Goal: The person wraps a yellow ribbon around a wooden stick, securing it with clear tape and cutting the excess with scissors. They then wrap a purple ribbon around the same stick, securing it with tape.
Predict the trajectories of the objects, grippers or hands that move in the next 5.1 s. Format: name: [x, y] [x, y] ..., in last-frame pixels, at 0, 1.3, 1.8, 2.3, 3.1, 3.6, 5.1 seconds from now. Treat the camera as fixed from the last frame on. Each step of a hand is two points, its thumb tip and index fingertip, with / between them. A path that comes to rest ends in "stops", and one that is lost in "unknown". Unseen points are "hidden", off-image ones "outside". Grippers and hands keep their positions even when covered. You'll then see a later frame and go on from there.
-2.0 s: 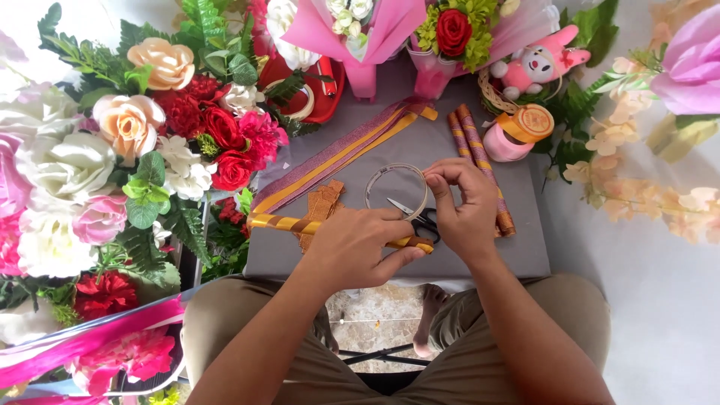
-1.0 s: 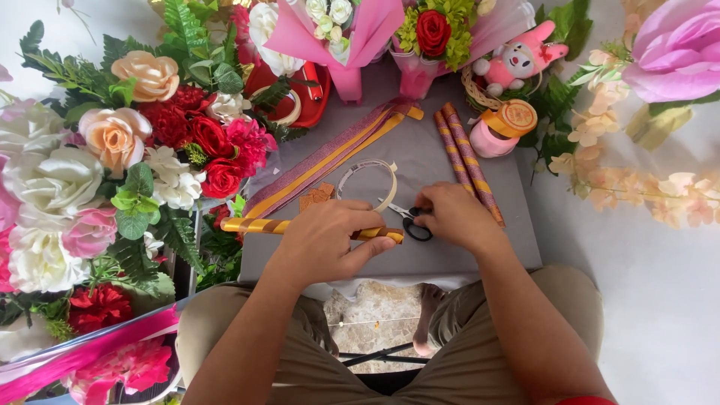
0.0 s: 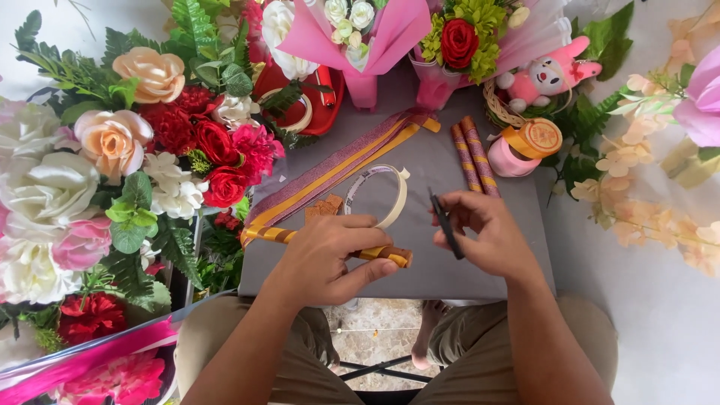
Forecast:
wooden stick wrapped in yellow ribbon: [327, 245] [330, 249] [329, 250] [327, 249] [292, 236] [297, 238] [305, 240]
thin roll of tape: [376, 198] [383, 207] [380, 207] [380, 207] [339, 183] [346, 187] [363, 195]
black-handled scissors: [444, 223] [431, 214] [429, 211] [428, 208] [420, 224] [405, 215] [405, 215]
left hand: [396, 262]/[395, 259] [398, 273]/[398, 268] [396, 272]/[397, 267] [395, 270]/[397, 266] [374, 229]/[365, 229] [375, 233]/[370, 229] [385, 250]/[375, 245]
right hand: [426, 236]/[432, 216] [417, 243]/[424, 230] [417, 241]/[426, 231] [419, 233]/[428, 230] [440, 248]/[445, 234] [407, 211]/[410, 208] [409, 230]/[404, 213]

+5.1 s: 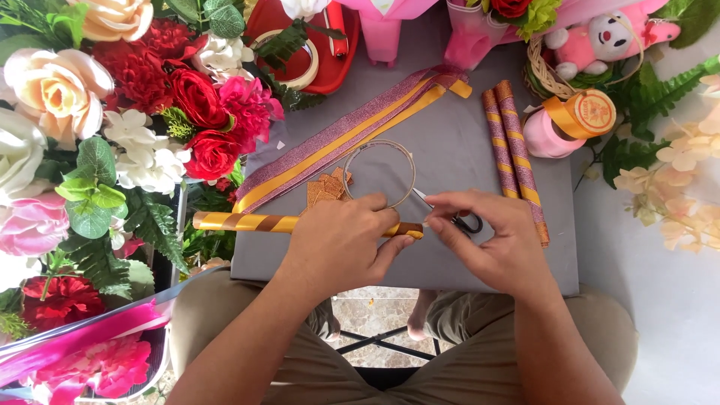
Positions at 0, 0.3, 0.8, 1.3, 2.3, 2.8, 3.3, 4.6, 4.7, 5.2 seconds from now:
wooden stick wrapped in yellow ribbon: [308, 225] [308, 228] [306, 230] [303, 231] [304, 229] [304, 227] [305, 227] [429, 225] [426, 220] [321, 178]
thin roll of tape: [379, 174] [381, 178] [380, 182] [378, 183] [385, 178] [387, 175] [382, 186] [442, 169] stops
left hand: [402, 242]/[389, 233] [402, 245]/[387, 235] [399, 248]/[382, 241] [397, 248]/[381, 240] [400, 248]/[386, 236] [399, 246]/[385, 235] [396, 253]/[382, 242] [454, 289]/[445, 268] [409, 209]/[393, 201] [328, 126]/[334, 144]
right hand: [431, 221]/[428, 201] [430, 229]/[426, 185] [421, 232]/[426, 203] [419, 235]/[416, 205] [414, 237]/[405, 236] [417, 236]/[412, 236] [421, 224]/[413, 223] [430, 217]/[408, 206] [429, 217]/[408, 199] [394, 209]/[388, 194]

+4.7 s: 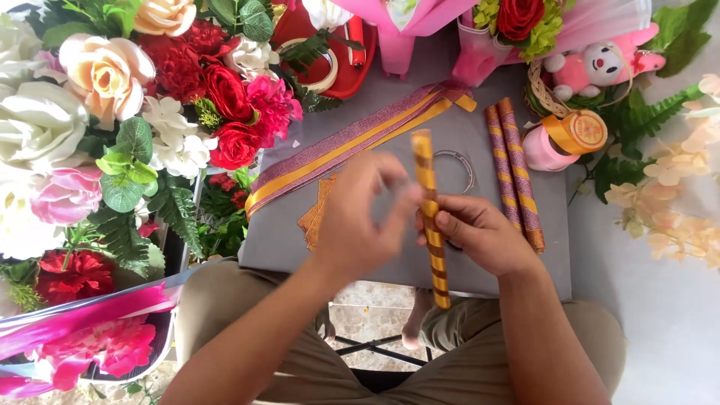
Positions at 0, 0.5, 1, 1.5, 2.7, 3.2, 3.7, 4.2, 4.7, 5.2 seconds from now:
wooden stick wrapped in yellow ribbon: [432, 219] [340, 171] [319, 186] [323, 197] [364, 241] [360, 238] [343, 232] [344, 238] [371, 254] [371, 253]
thin roll of tape: [449, 174] [449, 174] [449, 174] [449, 174] [449, 174] [449, 174] [449, 174] [443, 174] [429, 205] [427, 205]
short gold glitter ribbon piece: hidden hidden hidden hidden [446, 225] [448, 213] [432, 197] [440, 211] [466, 266] [466, 268]
left hand: [422, 201]/[407, 193] [351, 122]/[354, 140] [345, 122]/[344, 143] [334, 119]/[352, 144] [436, 217]/[407, 228] [433, 215]/[405, 226] [422, 208]/[393, 217] [431, 223]/[400, 222] [453, 269]/[428, 259] [451, 274]/[421, 262]
right hand: [435, 217]/[416, 200] [402, 208]/[396, 195] [339, 202]/[345, 192] [348, 204]/[350, 196] [448, 220]/[469, 170] [450, 217]/[463, 177] [481, 191]/[473, 177] [460, 198]/[450, 198] [465, 206]/[460, 199] [465, 191]/[465, 195]

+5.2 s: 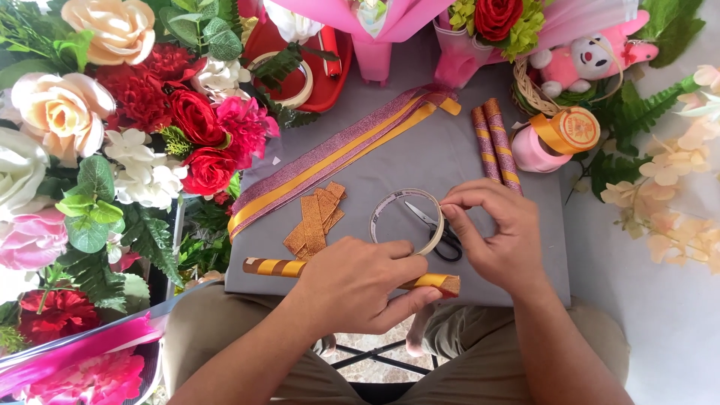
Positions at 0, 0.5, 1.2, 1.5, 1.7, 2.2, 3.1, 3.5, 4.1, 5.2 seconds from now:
wooden stick wrapped in yellow ribbon: [351, 276] [353, 278] [331, 265] [335, 264] [339, 269] [347, 277] [345, 278] [343, 278] [309, 247] [310, 254]
thin roll of tape: [406, 223] [411, 230] [383, 207] [385, 205] [389, 210] [401, 224] [400, 225] [396, 225] [356, 190] [356, 199]
black-handled scissors: [436, 230] [436, 230] [441, 227] [484, 208] [472, 234] [458, 239] [459, 234] [463, 226] [439, 228] [429, 232]
short gold glitter ribbon piece: [450, 287] [450, 296] [423, 272] [418, 277] [419, 286] [428, 301] [426, 301] [424, 298] [396, 235] [405, 240]
left hand: [434, 295]/[404, 282] [433, 301]/[401, 289] [404, 276]/[375, 270] [399, 279]/[371, 275] [398, 285]/[374, 280] [409, 300]/[382, 293] [408, 301]/[379, 293] [406, 298]/[371, 293] [381, 236]/[362, 252] [391, 240]/[366, 256]
right hand: [446, 205]/[446, 209] [453, 200]/[450, 211] [455, 238]/[466, 238] [466, 229]/[477, 208] [449, 265]/[462, 235] [438, 274]/[458, 247] [435, 266]/[486, 252] [464, 237]/[462, 250] [451, 252]/[457, 236] [419, 203]/[422, 204]

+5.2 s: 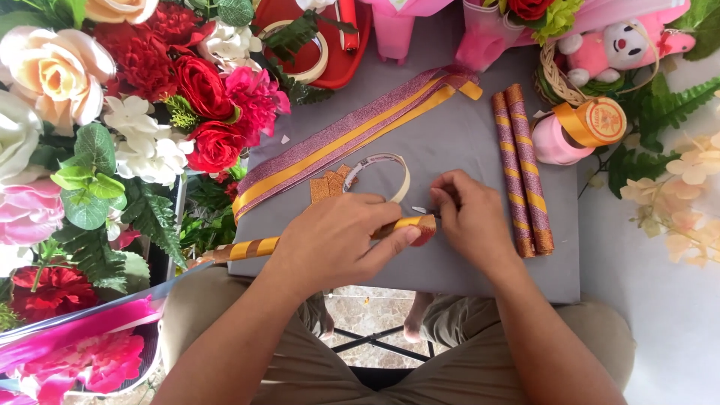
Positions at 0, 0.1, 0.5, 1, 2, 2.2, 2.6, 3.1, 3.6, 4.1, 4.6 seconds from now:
wooden stick wrapped in yellow ribbon: [324, 240] [322, 240] [326, 239] [337, 237] [335, 234] [328, 229] [302, 216] [277, 201] [280, 197] [355, 234] [306, 212]
thin roll of tape: [376, 183] [372, 185] [368, 183] [376, 186] [367, 176] [359, 172] [331, 146] [308, 124] [320, 121] [424, 187] [438, 178]
short gold glitter ribbon piece: [424, 230] [420, 225] [415, 212] [416, 208] [439, 206] [418, 213] [398, 228] [394, 227] hidden hidden hidden
left hand: [411, 229]/[381, 244] [408, 224]/[380, 243] [402, 210]/[376, 242] [407, 204]/[365, 232] [397, 195]/[367, 229] [378, 192]/[374, 226] [363, 182]/[358, 191] [346, 173]/[343, 173] [356, 181]/[351, 175] [430, 252]/[417, 242] [372, 174]/[364, 179]
right hand: [432, 191]/[435, 192] [436, 189]/[436, 188] [443, 203]/[440, 197] [423, 237]/[449, 175] [442, 206]/[459, 168] [427, 214]/[435, 175] [408, 218]/[412, 188] [392, 217]/[399, 184] [372, 184]/[377, 170] [443, 168]/[463, 130] [456, 141]/[466, 119]

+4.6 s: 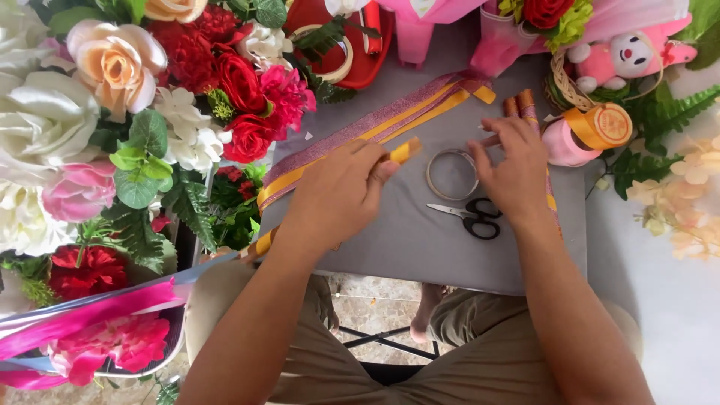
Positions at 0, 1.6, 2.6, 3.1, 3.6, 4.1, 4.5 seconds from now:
wooden stick wrapped in yellow ribbon: [332, 200] [345, 217] [382, 239] [375, 218] [391, 250] [380, 248] [374, 249]
long purple glitter ribbon: [362, 126] [536, 360] [446, 247] [429, 227] [452, 245] [447, 252] [446, 249]
left hand: [396, 165]/[385, 172] [391, 149]/[406, 178] [451, 205]/[440, 207] [438, 198]/[431, 190] [470, 223]/[449, 211] [470, 237]/[423, 224] [461, 232]/[418, 227]
right hand: [469, 141]/[480, 120] [667, 241]/outside [456, 257]/[484, 257] [464, 240]/[493, 212] [487, 218]/[528, 185] [476, 218]/[511, 184] [473, 218]/[509, 186]

